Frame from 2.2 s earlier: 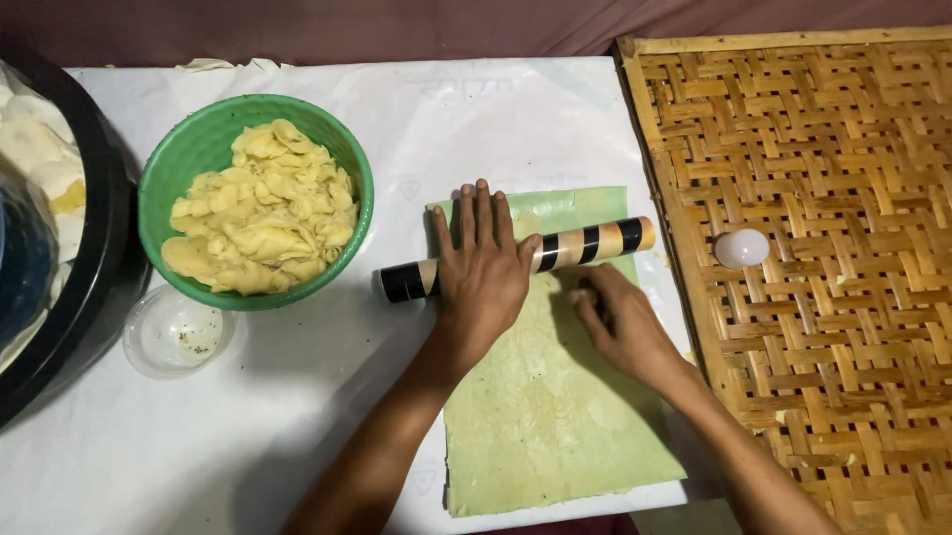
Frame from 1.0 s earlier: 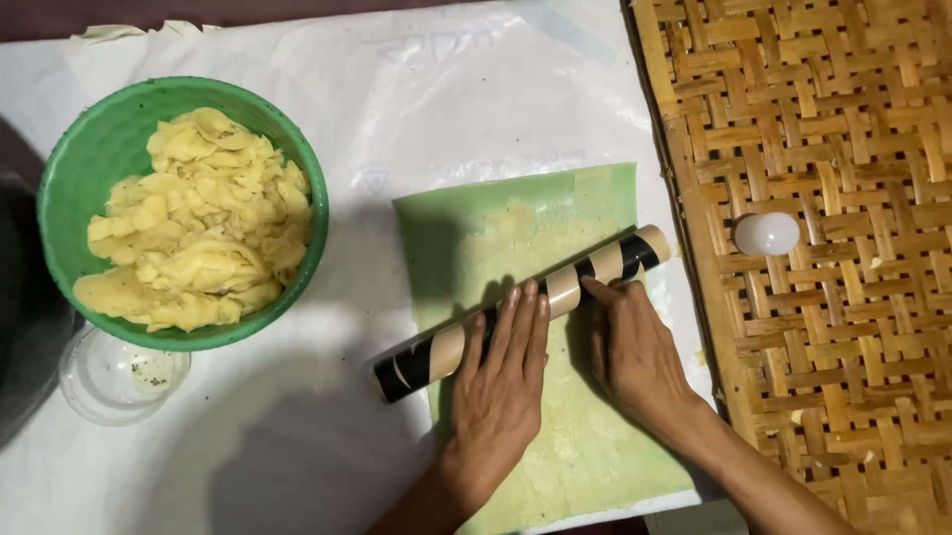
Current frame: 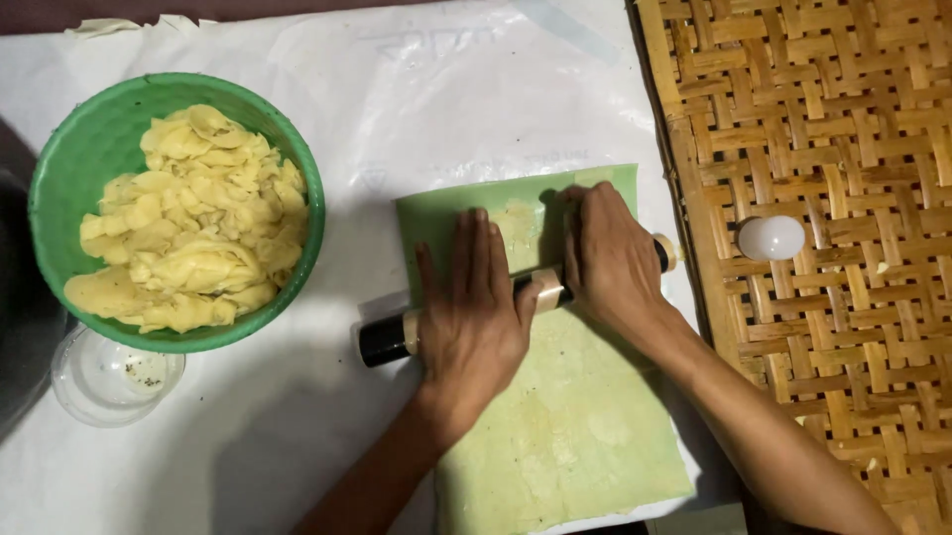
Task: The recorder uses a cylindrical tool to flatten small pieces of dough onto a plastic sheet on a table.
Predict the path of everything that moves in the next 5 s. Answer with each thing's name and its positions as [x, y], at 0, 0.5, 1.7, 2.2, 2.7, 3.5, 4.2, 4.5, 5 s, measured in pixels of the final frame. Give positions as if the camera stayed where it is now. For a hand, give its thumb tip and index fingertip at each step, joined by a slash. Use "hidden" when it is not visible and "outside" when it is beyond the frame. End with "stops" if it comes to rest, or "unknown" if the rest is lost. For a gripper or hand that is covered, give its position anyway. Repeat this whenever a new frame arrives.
black and tan striped rolling tube: [519, 297] [516, 301] [496, 283] [505, 290] [505, 304] [513, 241] [515, 237] [509, 272] [514, 258]
small yellow dough piece: hidden [567, 213] [533, 250] [546, 227] [520, 256] [524, 210] stops
left hand: [544, 281]/[493, 224] [551, 299]/[501, 239] [526, 226]/[527, 225] [506, 275]/[496, 239] [519, 332]/[506, 284] [528, 247]/[502, 196] [534, 219]/[494, 158] [516, 292]/[505, 244] [516, 241]/[493, 198]
right hand: [573, 219]/[570, 209] [556, 224]/[558, 200] [539, 246]/[532, 227] [561, 223]/[552, 210] [551, 274]/[533, 269] [548, 210]/[544, 170] [534, 195]/[527, 152] [540, 232]/[541, 192] [548, 241]/[553, 191]

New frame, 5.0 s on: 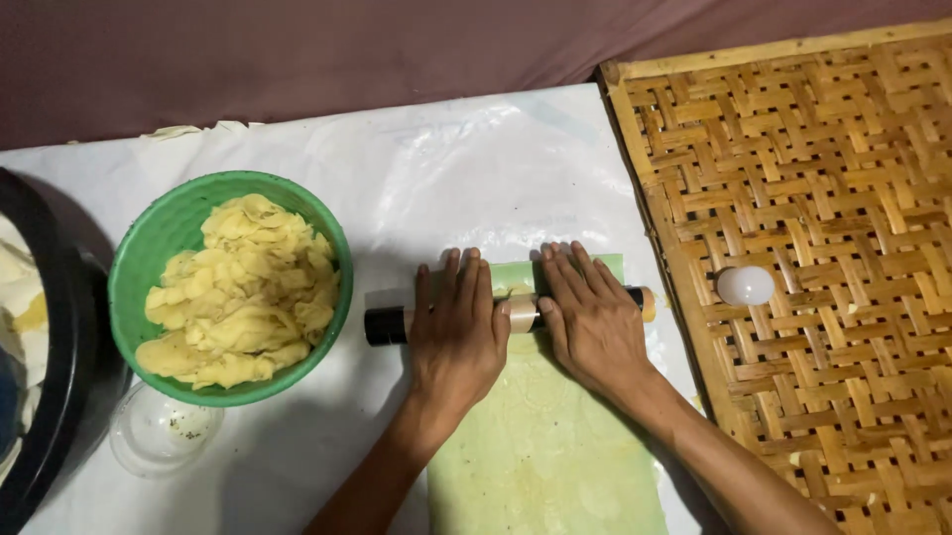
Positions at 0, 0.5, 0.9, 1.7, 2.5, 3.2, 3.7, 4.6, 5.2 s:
black and tan striped rolling tube: [509, 315] [505, 297] [505, 304] [502, 240] [464, 224] [479, 203] [477, 206] [511, 321] [510, 295]
left hand: [508, 302]/[486, 263] [514, 265]/[476, 207] [508, 321]/[493, 276] [507, 175]/[467, 120] [467, 219]/[451, 206] [459, 171]/[439, 191] [460, 178]/[440, 196] [512, 346]/[505, 309] [519, 280]/[495, 230]
right hand: [538, 300]/[541, 254] [532, 263]/[536, 204] [534, 265]/[545, 212] [532, 177]/[535, 130] [549, 178]/[546, 180] [509, 229]/[505, 215] [551, 292]/[547, 283] [590, 307]/[590, 273] [575, 250]/[580, 201]

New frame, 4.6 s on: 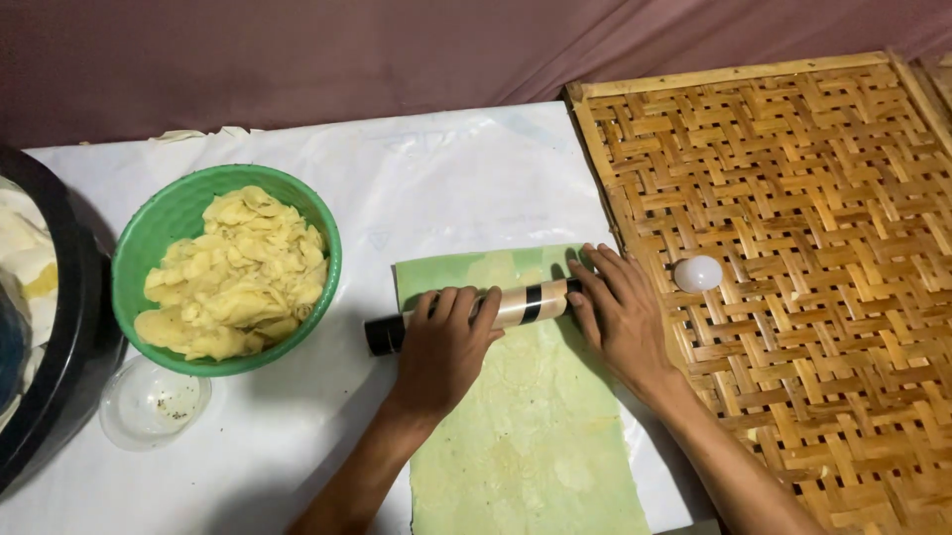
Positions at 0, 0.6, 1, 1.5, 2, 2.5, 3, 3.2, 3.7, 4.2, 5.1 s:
black and tan striped rolling tube: [498, 311] [499, 278] [496, 254] [493, 260] [480, 225] [459, 229] [442, 236] [448, 234] [455, 230] [452, 236] [471, 248]
small yellow dough piece: hidden hidden hidden hidden hidden hidden hidden hidden hidden [284, 265] [537, 255]
left hand: [500, 333]/[493, 295] [506, 268]/[484, 222] [497, 234]/[478, 193] [502, 243]/[479, 200] [478, 197]/[451, 178] [410, 215]/[388, 200] [398, 200]/[373, 186] [405, 199]/[379, 186] [433, 200]/[407, 184] [433, 223]/[410, 195] [510, 265]/[507, 224]
right hand: [571, 293]/[569, 262] [556, 243]/[559, 201] [546, 210]/[548, 174] [549, 214]/[552, 173] [534, 142]/[544, 125] [373, 236]/[370, 191] [359, 269]/[376, 198] [365, 256]/[383, 194] [317, 262]/[302, 240] [319, 259]/[314, 246] [543, 259]/[541, 243]

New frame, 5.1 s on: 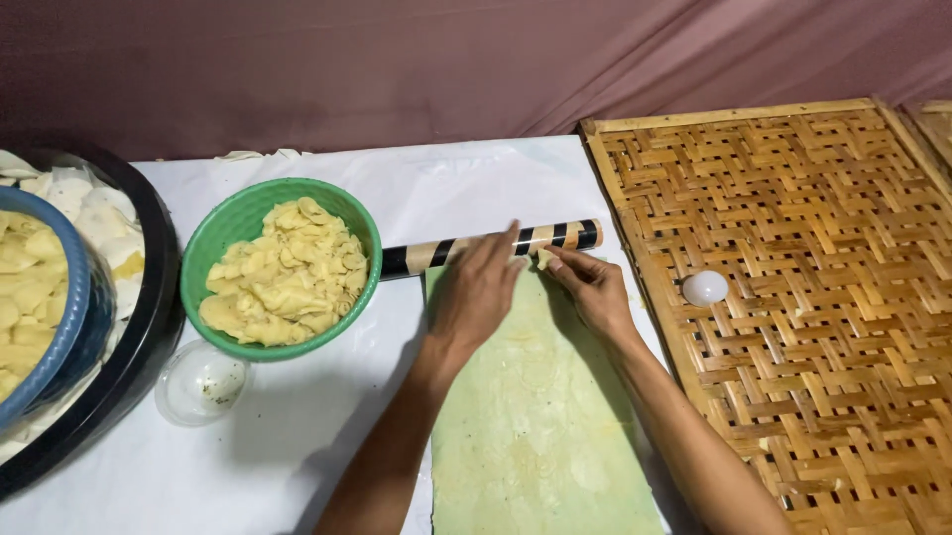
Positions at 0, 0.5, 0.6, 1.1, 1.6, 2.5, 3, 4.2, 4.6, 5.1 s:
black and tan striped rolling tube: [488, 248] [488, 248] [488, 248] [488, 248] [487, 244] [484, 245] [485, 244] [512, 308] [521, 300] [526, 287]
small yellow dough piece: [544, 259] [544, 277] [546, 279] [546, 269] [551, 284] [549, 287] [550, 282] hidden hidden hidden
left hand: [520, 265]/[518, 227] [541, 285]/[544, 284] [543, 286]/[545, 287] [540, 269]/[546, 263] [485, 238]/[481, 222] [479, 260]/[474, 229] [481, 260]/[476, 231] [510, 329]/[520, 293] [531, 314]/[522, 271] [540, 288]/[519, 244]
right hand: [550, 261]/[549, 248] [548, 276]/[548, 272] [552, 275]/[548, 275] [559, 273]/[557, 261] [566, 285]/[563, 279] [555, 303]/[550, 295] [555, 295]/[556, 288] [619, 274]/[610, 266] [566, 265]/[561, 251] [574, 252]/[567, 233]

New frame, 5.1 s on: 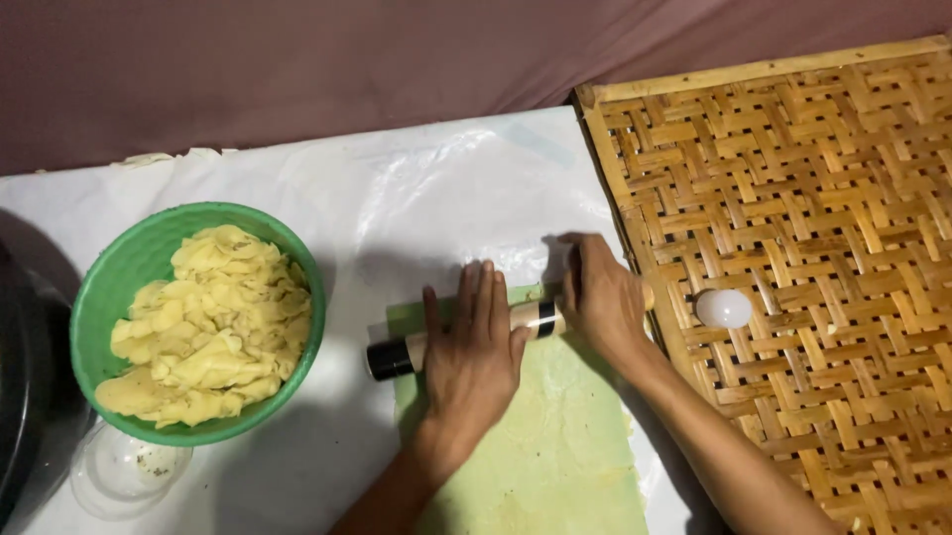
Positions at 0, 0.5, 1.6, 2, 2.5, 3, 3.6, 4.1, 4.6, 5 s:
black and tan striped rolling tube: [510, 327] [494, 248] [465, 259] [452, 315] [465, 320] [457, 311] [456, 285] [458, 264] [453, 251] [454, 251]
left hand: [528, 325]/[501, 274] [493, 194]/[453, 158] [466, 288]/[444, 248] [459, 342]/[442, 299] [470, 345]/[463, 311] [471, 290]/[443, 257] [463, 243]/[423, 201] [460, 254]/[413, 238] [435, 218]/[400, 213] [436, 218]/[401, 212]
right hand: [569, 268]/[560, 245] [550, 149]/[540, 134] [510, 312]/[500, 306] [584, 293]/[580, 281] [526, 299]/[523, 270] [509, 263]/[509, 220] [495, 216]/[506, 169] [557, 205]/[569, 213] [507, 291]/[508, 289] [504, 281]/[506, 293]

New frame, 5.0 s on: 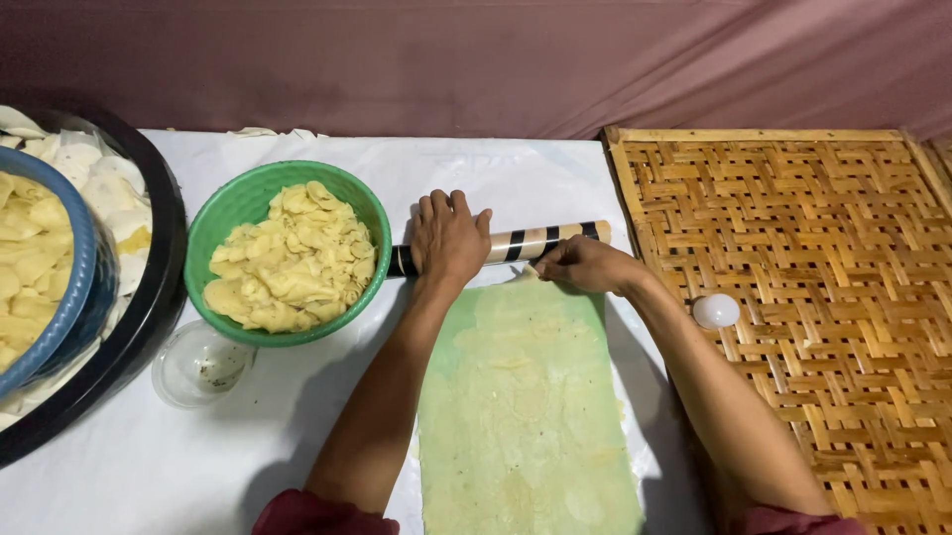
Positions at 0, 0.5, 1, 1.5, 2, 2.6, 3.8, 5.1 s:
black and tan striped rolling tube: [498, 247] [499, 246] [498, 248] [497, 239] [541, 213] [476, 303] [493, 333] [529, 347]
thin pale dough scrap: [530, 272] [517, 273] [497, 277] [596, 253] [609, 247] [598, 305] hidden hidden
left hand: [490, 214]/[459, 207] [491, 213]/[462, 209] [492, 215]/[464, 210] [507, 260]/[494, 228] [546, 238]/[523, 211] [479, 328]/[456, 312] [500, 356]/[479, 330] [564, 394]/[554, 335]
right hand: [541, 274]/[541, 285] [509, 279]/[516, 278] [493, 283]/[494, 274] [581, 268]/[590, 248] [588, 241]/[601, 233] [597, 307]/[599, 291] [605, 277]/[607, 261] [588, 339]/[602, 292]

